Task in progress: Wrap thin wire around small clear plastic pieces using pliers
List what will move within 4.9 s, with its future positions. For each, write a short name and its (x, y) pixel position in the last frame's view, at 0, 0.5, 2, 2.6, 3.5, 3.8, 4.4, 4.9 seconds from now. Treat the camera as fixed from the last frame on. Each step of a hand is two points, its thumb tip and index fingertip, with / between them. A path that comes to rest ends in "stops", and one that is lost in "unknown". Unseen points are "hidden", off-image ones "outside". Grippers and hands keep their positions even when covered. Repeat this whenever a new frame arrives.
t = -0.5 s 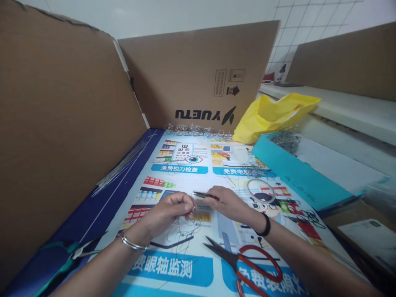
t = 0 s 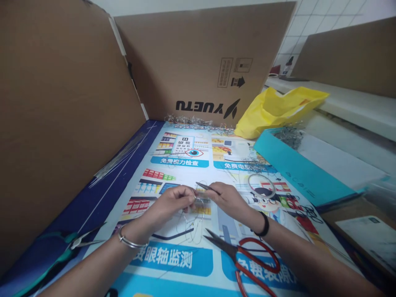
small dark needle-nose pliers: (208, 188) (209, 190) (208, 194) (207, 194) (205, 196) stops
left hand: (195, 197)/(193, 205) (194, 198)/(191, 203) (194, 205)/(191, 204) stops
right hand: (205, 190)/(213, 199) (207, 194)/(213, 201) (205, 200)/(210, 202) (205, 200)/(210, 202) (202, 203)/(208, 202) stops

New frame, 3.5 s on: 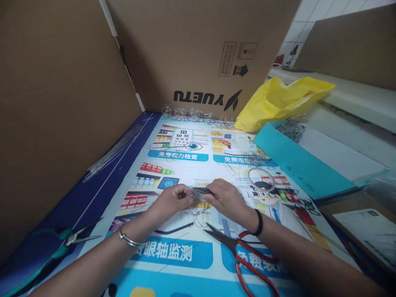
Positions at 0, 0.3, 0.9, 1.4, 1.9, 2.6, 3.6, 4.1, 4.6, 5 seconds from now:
left hand: (195, 201)/(192, 200) (195, 202)/(191, 199) (194, 201)/(189, 198) (194, 200)/(189, 198) (194, 200)/(189, 198) (195, 199)/(190, 198) (195, 198)/(192, 203) (193, 192)/(188, 198) (191, 192)/(189, 198) (190, 195)/(189, 201)

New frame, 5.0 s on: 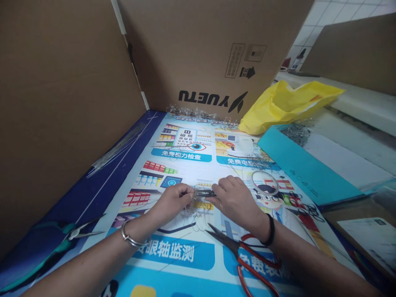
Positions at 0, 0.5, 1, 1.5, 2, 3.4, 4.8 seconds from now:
small dark needle-nose pliers: (207, 193) (208, 194) (208, 194) (207, 196) (207, 196) (218, 189) (216, 191)
thin wire with clear plastic pieces: (197, 200) (197, 200) (198, 199) (198, 202) (198, 202) (198, 199) (202, 206)
left hand: (194, 195)/(193, 201) (193, 197)/(192, 203) (193, 197)/(192, 204) (191, 198)/(191, 205) (192, 198)/(191, 205) (194, 194)/(190, 198) (197, 203)/(196, 211)
right hand: (209, 199)/(216, 193) (211, 198)/(215, 188) (210, 199)/(216, 190) (210, 199)/(215, 189) (214, 196)/(215, 190) (211, 196)/(216, 200) (210, 194)/(215, 202)

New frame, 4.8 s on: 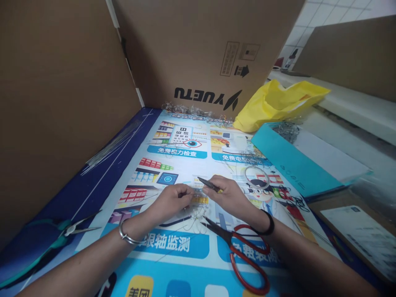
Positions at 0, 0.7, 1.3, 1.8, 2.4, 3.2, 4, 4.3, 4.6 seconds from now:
small dark needle-nose pliers: (210, 185) (207, 179) (208, 194) (211, 195) (212, 192) (209, 196) stops
right hand: (204, 189)/(209, 195) (202, 184)/(206, 188) (216, 195)/(216, 195) (217, 195)/(216, 195) (217, 192)/(216, 195) (217, 196)/(216, 195) (220, 193)/(218, 192) (219, 193)/(215, 188) (219, 193)/(215, 189)

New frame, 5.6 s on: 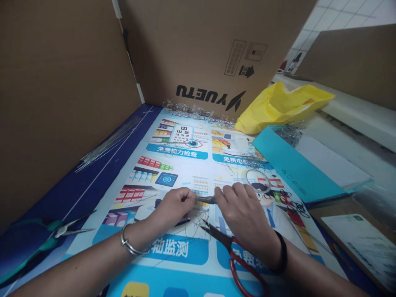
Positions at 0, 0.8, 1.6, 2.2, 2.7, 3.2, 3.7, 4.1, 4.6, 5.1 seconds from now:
small dark needle-nose pliers: (209, 200) (213, 198) (223, 200) (209, 200) (210, 201) (211, 205) (211, 206) (212, 204) (215, 204) (216, 205)
thin wire with clear plastic pieces: (197, 205) (203, 210) (199, 204) (196, 208) (198, 210) (199, 215) stops
left hand: (198, 199)/(193, 205) (207, 207)/(201, 215) (200, 197)/(195, 204) (198, 201)/(194, 207) (199, 206)/(195, 211) (198, 211)/(195, 216) stops
right hand: (224, 197)/(218, 192) (217, 194)/(210, 195) (227, 200)/(224, 199) (222, 199)/(220, 197) (222, 198)/(219, 195) (221, 200)/(220, 199) (221, 202)/(220, 203) (222, 204)/(218, 205) (225, 202)/(221, 200) (226, 201)/(223, 199)

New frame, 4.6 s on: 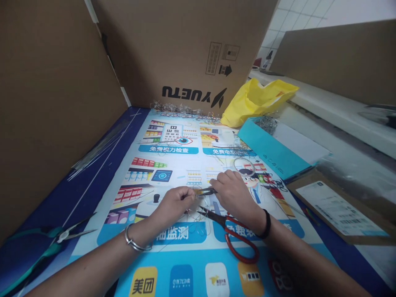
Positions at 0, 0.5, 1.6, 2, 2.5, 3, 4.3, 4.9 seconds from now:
right hand: (217, 188)/(213, 187) (217, 186)/(215, 185) (215, 188)/(213, 186) (214, 189)/(210, 184) (213, 190)/(211, 187) (214, 190)/(213, 190) (218, 197)/(216, 200) (215, 196)/(212, 193)

